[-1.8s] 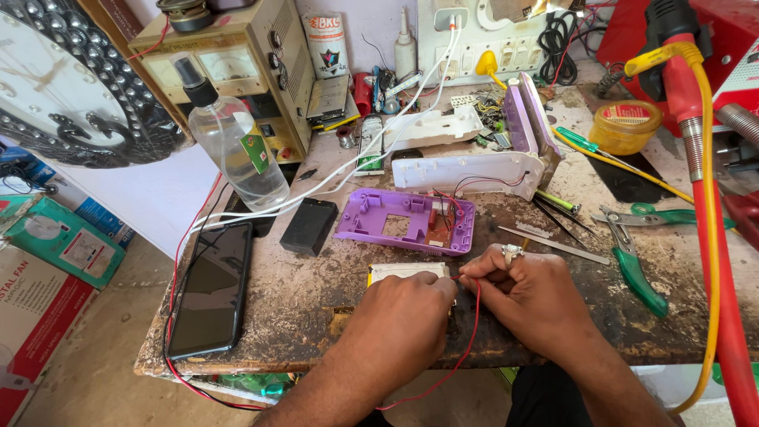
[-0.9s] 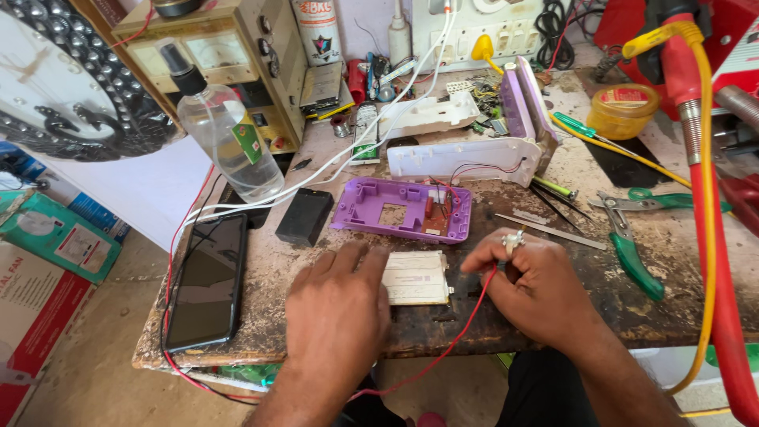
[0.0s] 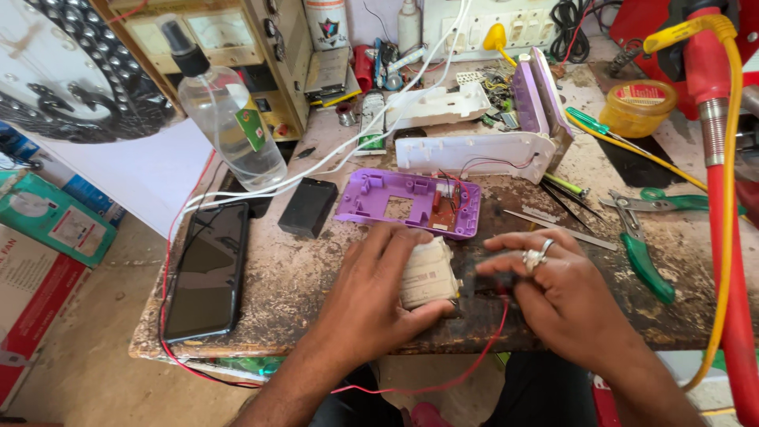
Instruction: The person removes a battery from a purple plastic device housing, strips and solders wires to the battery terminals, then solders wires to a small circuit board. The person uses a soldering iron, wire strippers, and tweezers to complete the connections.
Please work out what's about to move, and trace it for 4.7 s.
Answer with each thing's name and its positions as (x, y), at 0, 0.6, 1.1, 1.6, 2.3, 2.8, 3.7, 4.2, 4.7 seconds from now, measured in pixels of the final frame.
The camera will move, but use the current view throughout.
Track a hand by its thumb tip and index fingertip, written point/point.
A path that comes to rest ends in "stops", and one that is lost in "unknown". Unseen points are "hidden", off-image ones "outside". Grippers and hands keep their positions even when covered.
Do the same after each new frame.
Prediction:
flat white lithium battery: (425, 273) (441, 263) (448, 283) (447, 293) stops
yellow soldering iron: (669, 36) (669, 36) (669, 36) (669, 36) (669, 36) (669, 36) (669, 36) (719, 1) outside
red test lead wire: (491, 342) (174, 361) stops
left hand: (448, 308)/(424, 234) (467, 301)/(470, 237) (463, 318)/(463, 268) (483, 221)/(471, 204) (478, 246)/(471, 243) (479, 244)/(501, 209) (489, 258)/(494, 252) (485, 253)/(487, 248) (481, 257)/(480, 253)
right hand: (517, 277)/(487, 270) (478, 259)/(488, 267) (456, 184)/(451, 160) (497, 222)/(488, 209) (511, 261)/(486, 247) (506, 249)/(508, 226) (624, 59)/(692, 61) (704, 14)/(716, 11) outside/(755, 301)

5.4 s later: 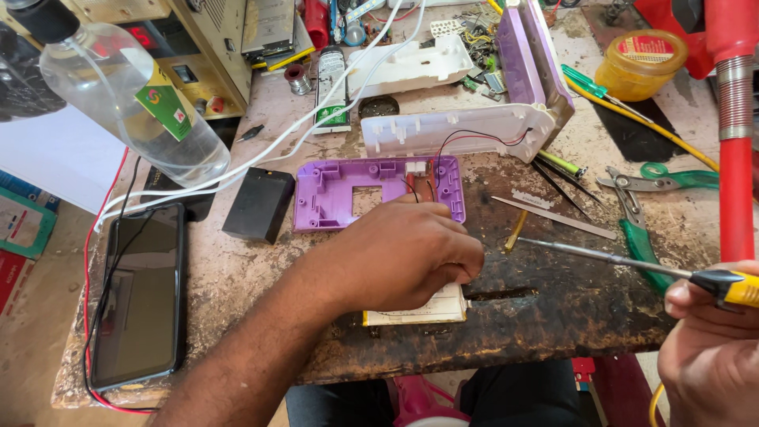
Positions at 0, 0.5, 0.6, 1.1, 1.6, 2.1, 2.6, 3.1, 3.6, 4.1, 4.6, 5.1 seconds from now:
yellow soldering iron: (726, 286) (728, 286) (713, 295) (655, 263) (645, 262) (638, 264) (649, 258) (651, 256) (719, 252) (746, 247) outside (572, 225)
left hand: (461, 280)/(458, 276) (453, 276)/(447, 268) (455, 274)/(448, 266) (453, 270)/(437, 266) (452, 273)/(441, 269) (452, 274)/(439, 269) (453, 277)/(440, 269) (451, 278)/(442, 270) (458, 282)/(459, 261) (410, 210)/(382, 188) (468, 214)/(467, 203) (470, 221)/(474, 212)
right hand: outside/(716, 298) (758, 303)/(702, 293) (752, 302)/(698, 294) (687, 250)/(654, 258) (676, 251)/(644, 262) (670, 247)/(640, 264) (678, 243)/(652, 265) (687, 239)/(654, 266) (754, 261)/(690, 266) (746, 268)/(700, 247) (675, 258)/(679, 211) (498, 229)/(526, 207)

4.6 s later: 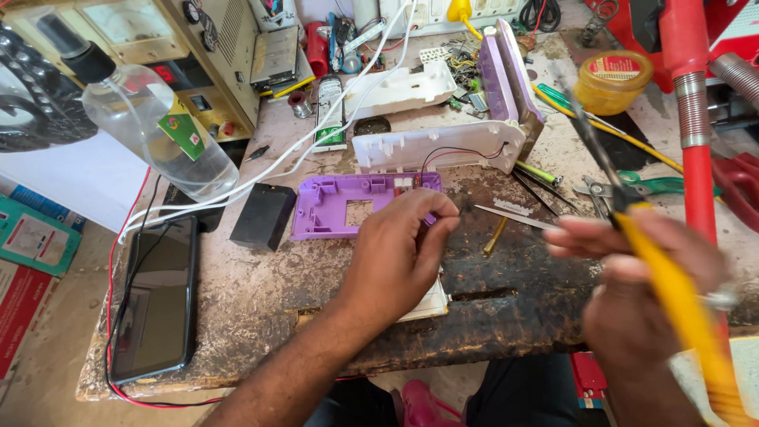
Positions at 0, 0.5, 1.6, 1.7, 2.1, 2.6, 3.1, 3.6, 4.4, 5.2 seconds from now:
yellow soldering iron: (646, 243) (503, 219) (509, 221) (504, 223) (500, 222) (493, 224) (498, 219) (505, 219) (519, 214) (585, 209)
left hand: (450, 220)/(448, 210) (450, 226)/(454, 218) (453, 233)/(454, 228) (453, 232)/(454, 228) (463, 241)/(459, 235) (464, 245)/(461, 235) (457, 236)/(454, 233) (465, 243)/(459, 235) (451, 232)/(448, 224) (411, 199)/(406, 200)
right hand: (628, 253)/(634, 212) (479, 234)/(500, 212) (496, 234)/(525, 217) (487, 243)/(517, 223) (489, 243)/(520, 216) (499, 229)/(520, 214) (488, 241)/(519, 216) (496, 248)/(524, 213) (520, 226)/(554, 197) (598, 213)/(628, 191)

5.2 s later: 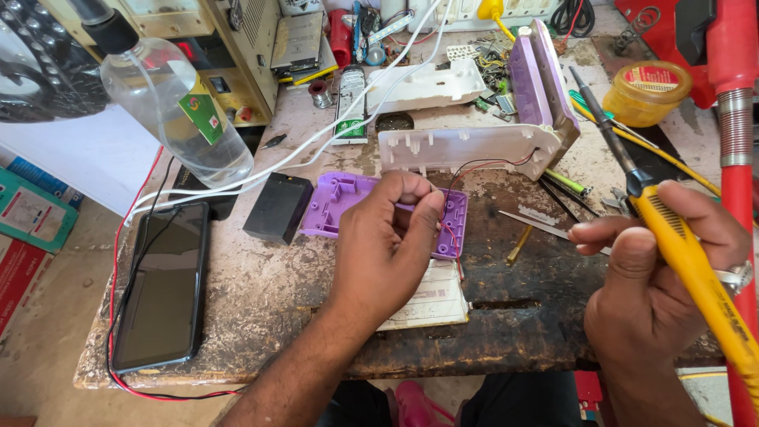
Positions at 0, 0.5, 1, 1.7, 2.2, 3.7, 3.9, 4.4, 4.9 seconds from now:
yellow soldering iron: (666, 228) outside outside outside (711, 36) stops
green-handled wire strippers: (621, 204) (621, 204) (621, 204) (621, 204) (621, 204) (570, 209) (507, 218) (491, 213) (502, 221)
left hand: (437, 200)/(431, 200) (446, 207)/(452, 196) (453, 212)/(455, 199) (458, 220)/(460, 209) (459, 223)/(463, 211) (442, 197)/(450, 195) (439, 196)/(449, 193) (449, 202)/(453, 201) (457, 210)/(461, 208)
right hand: (637, 228)/(668, 208) outside outside outside (638, 154)/(702, 88) (572, 270)/(591, 155) (527, 264)/(525, 164) (523, 260)/(514, 165) (507, 242)/(520, 184)

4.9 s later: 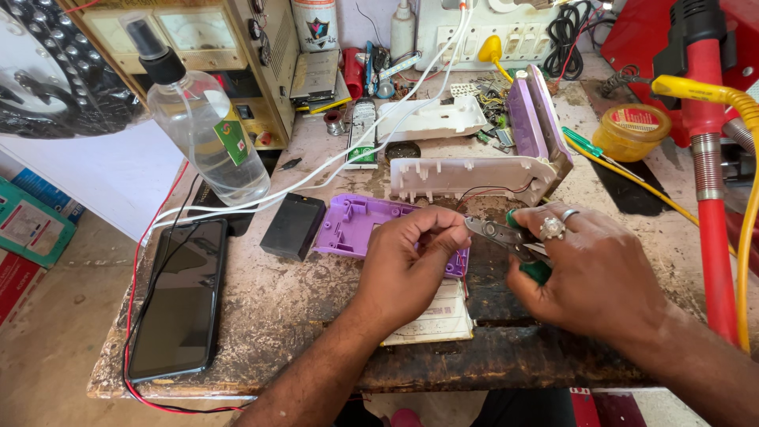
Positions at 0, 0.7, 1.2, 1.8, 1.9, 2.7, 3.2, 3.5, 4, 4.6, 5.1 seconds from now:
green-handled wire strippers: (510, 240) (509, 238) (508, 238) (522, 242) (548, 222) (512, 241) (511, 242) (509, 242) (615, 208) (608, 228) (593, 235)
left hand: (462, 232)/(465, 231) (459, 228)/(465, 223) (463, 235)/(468, 228) (468, 236)/(472, 230) (464, 231)/(472, 226) (464, 231)/(467, 225) (461, 228)/(462, 229) (461, 228)/(462, 230) (464, 228)/(467, 230) (450, 220)/(465, 214) (448, 218)/(458, 201)
right hand: (508, 264)/(519, 210) (516, 277)/(516, 196) (517, 278)/(514, 197) (524, 271)/(529, 210) (535, 263)/(541, 193) (513, 277)/(525, 212) (510, 274)/(526, 216) (509, 271)/(523, 218) (591, 227)/(582, 212) (589, 259)/(642, 210) (562, 264)/(629, 208)

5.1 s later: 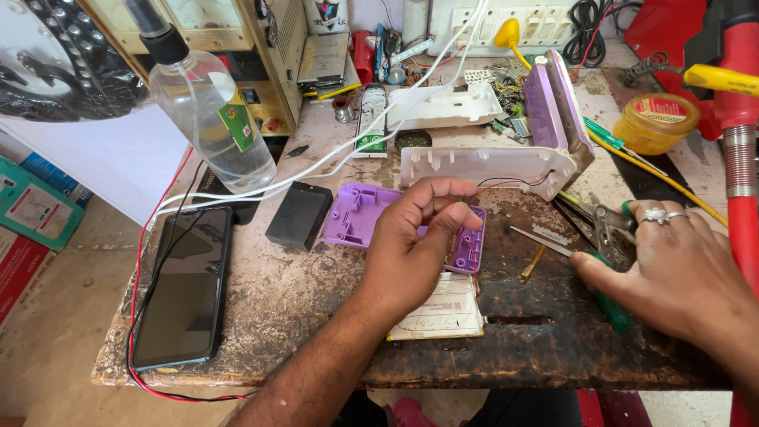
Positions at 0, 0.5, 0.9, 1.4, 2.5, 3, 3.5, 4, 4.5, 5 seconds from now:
purple plastic housing with circuit board: (375, 216) (375, 216) (375, 216) (413, 227) (417, 222) (428, 214) (421, 213) (429, 213) (436, 218) (445, 221)
green-handled wire strippers: (610, 231) (611, 233) (602, 231) (597, 222) (608, 222) stops
left hand: (460, 211)/(471, 193) (457, 208)/(466, 192) (427, 196)/(430, 168) (417, 276)/(417, 188) (439, 263)/(425, 203) (441, 266)/(424, 178) (439, 259)/(437, 184) (450, 263)/(454, 207) (444, 266)/(450, 232) (454, 270)/(459, 236)
right hand: (575, 260)/(648, 203) (581, 261)/(648, 210) (578, 240)/(645, 211) (592, 221)/(640, 204) (560, 251)/(578, 231) (470, 224)/(487, 213) (475, 205)/(492, 214) (475, 256)/(484, 240) (471, 250)/(487, 233) (476, 252)/(501, 239)

